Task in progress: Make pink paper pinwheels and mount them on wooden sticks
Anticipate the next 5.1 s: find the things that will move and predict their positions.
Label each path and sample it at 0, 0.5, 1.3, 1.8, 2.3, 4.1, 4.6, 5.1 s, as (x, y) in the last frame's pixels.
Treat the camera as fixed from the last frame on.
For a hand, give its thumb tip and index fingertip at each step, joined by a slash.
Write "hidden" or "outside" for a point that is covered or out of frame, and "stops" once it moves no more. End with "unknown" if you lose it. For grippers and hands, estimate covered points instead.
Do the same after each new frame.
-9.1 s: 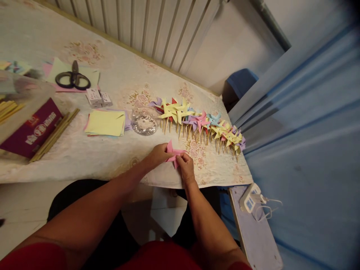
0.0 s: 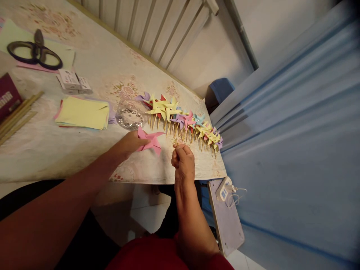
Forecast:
thin wooden stick: (175, 160) (175, 162) (174, 166) (175, 165) (175, 166) (173, 168) (173, 167) (172, 163)

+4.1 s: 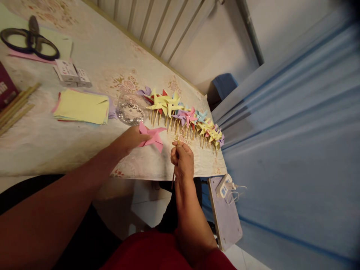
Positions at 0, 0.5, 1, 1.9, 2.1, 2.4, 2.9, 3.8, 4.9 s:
pink paper pinwheel: hidden (153, 135) (157, 136) (153, 143) stops
thin wooden stick: (174, 165) (175, 163) (174, 160) (160, 158) stops
right hand: (178, 143)/(174, 144) (176, 145)/(175, 142) (174, 146)/(174, 139) (158, 145)/(160, 146) (156, 146)/(158, 146) stops

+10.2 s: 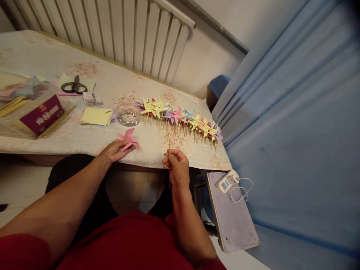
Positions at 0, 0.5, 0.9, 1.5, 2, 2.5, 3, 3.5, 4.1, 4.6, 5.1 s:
thin wooden stick: (169, 162) (170, 161) (170, 163) (171, 165) (171, 166) (171, 166) (172, 169) (171, 170) stops

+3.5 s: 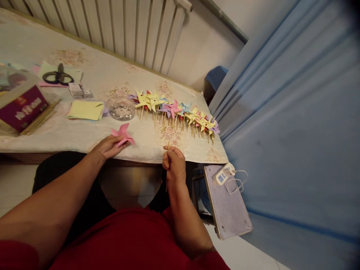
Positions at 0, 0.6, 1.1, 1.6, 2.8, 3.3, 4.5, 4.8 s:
pink paper pinwheel: (123, 135) (123, 135) (123, 135) (123, 135) hidden (134, 115) (138, 122) (138, 122)
thin wooden stick: (167, 166) (167, 168) (168, 168) (168, 168) (155, 141) (147, 125) (144, 126) (144, 127)
right hand: (168, 150)/(166, 148) (168, 149)/(165, 150) (167, 149)/(165, 150) (167, 150)/(165, 150) (153, 132)/(151, 133) (146, 118)/(143, 118) (141, 121)/(142, 123) (141, 122)/(143, 123)

